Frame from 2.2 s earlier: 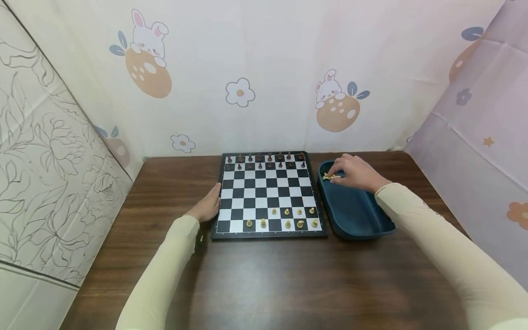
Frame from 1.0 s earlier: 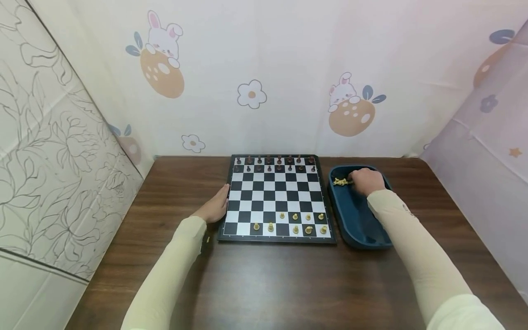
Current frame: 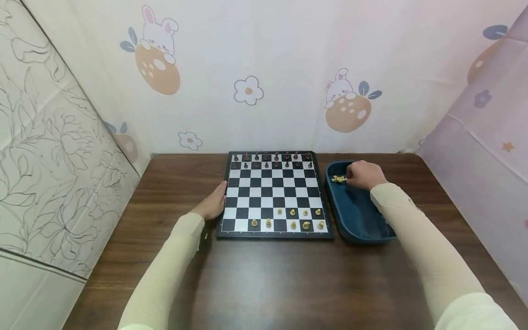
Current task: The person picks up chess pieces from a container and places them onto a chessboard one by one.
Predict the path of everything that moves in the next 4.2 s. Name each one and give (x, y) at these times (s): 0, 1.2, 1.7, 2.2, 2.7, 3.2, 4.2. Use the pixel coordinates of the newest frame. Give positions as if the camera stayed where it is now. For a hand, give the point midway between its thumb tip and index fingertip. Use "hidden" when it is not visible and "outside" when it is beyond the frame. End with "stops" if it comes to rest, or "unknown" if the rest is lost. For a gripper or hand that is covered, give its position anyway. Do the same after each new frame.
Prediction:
gold chess king: hidden (346, 179) (329, 184) (301, 199) (283, 217) (281, 223) (281, 224)
right hand: (358, 182) (361, 179) (338, 184) (309, 197) (291, 215) (286, 220) (333, 192)

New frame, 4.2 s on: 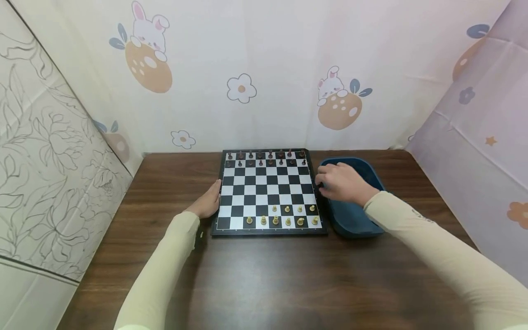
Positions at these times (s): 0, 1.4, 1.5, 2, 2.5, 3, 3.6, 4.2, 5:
gold chess rook: hidden hidden hidden hidden (335, 175) (328, 174) (291, 188) (244, 206) (230, 216)
right hand: (327, 188) (336, 178) (336, 178) (340, 178) (342, 177) (332, 176) (293, 189) (248, 207) (227, 218)

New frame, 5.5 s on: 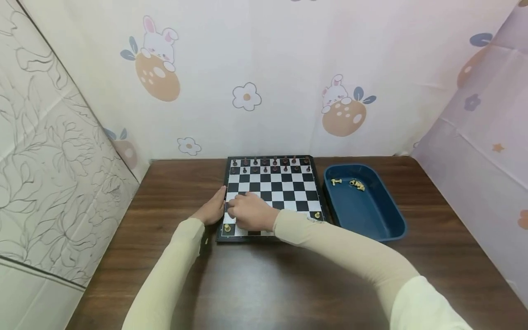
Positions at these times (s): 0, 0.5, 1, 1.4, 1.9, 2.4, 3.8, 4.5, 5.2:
gold chess pawn: (338, 182) (338, 182) (338, 182) (338, 182) hidden hidden (323, 177) (275, 198) (269, 211)
right hand: (242, 220) (301, 189) (350, 177) (354, 180) (350, 185) (349, 184) (331, 178) (282, 202) (273, 215)

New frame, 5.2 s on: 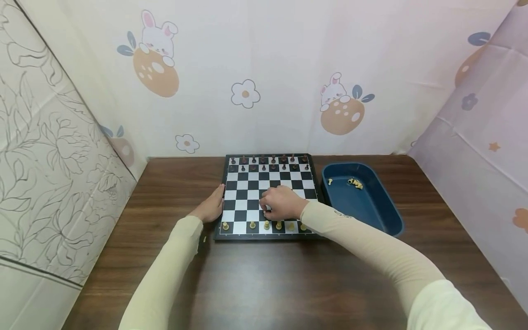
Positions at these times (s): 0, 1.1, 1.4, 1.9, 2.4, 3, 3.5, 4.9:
gold chess pawn: (330, 182) (330, 182) (330, 182) (330, 182) (332, 182) (333, 183) (335, 177) (293, 185)
right hand: (272, 213) (324, 185) (340, 181) (342, 183) (340, 184) (343, 182) (348, 178) (299, 186)

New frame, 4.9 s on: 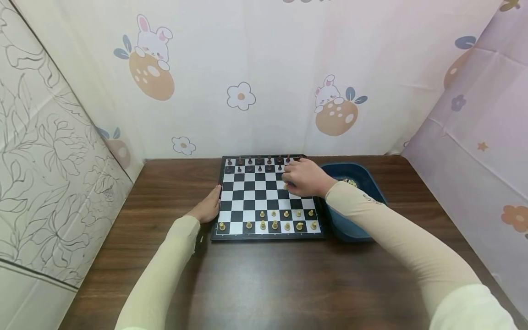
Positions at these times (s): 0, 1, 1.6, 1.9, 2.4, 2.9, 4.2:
gold chess pawn: (288, 185) (250, 209) (247, 214) stops
right hand: (294, 186) (257, 208) (253, 214) (258, 207) (293, 184) (334, 174) (359, 185)

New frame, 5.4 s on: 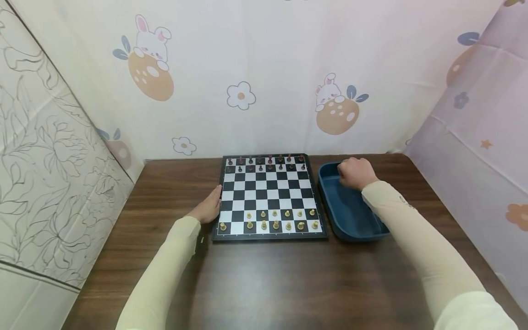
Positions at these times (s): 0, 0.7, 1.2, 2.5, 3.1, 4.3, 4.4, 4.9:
gold chess pawn: (342, 176) (319, 172) (282, 182) (237, 212) stops
right hand: (355, 177) (329, 171) (288, 183) (243, 213) (258, 201) (353, 173) (356, 176) (358, 179)

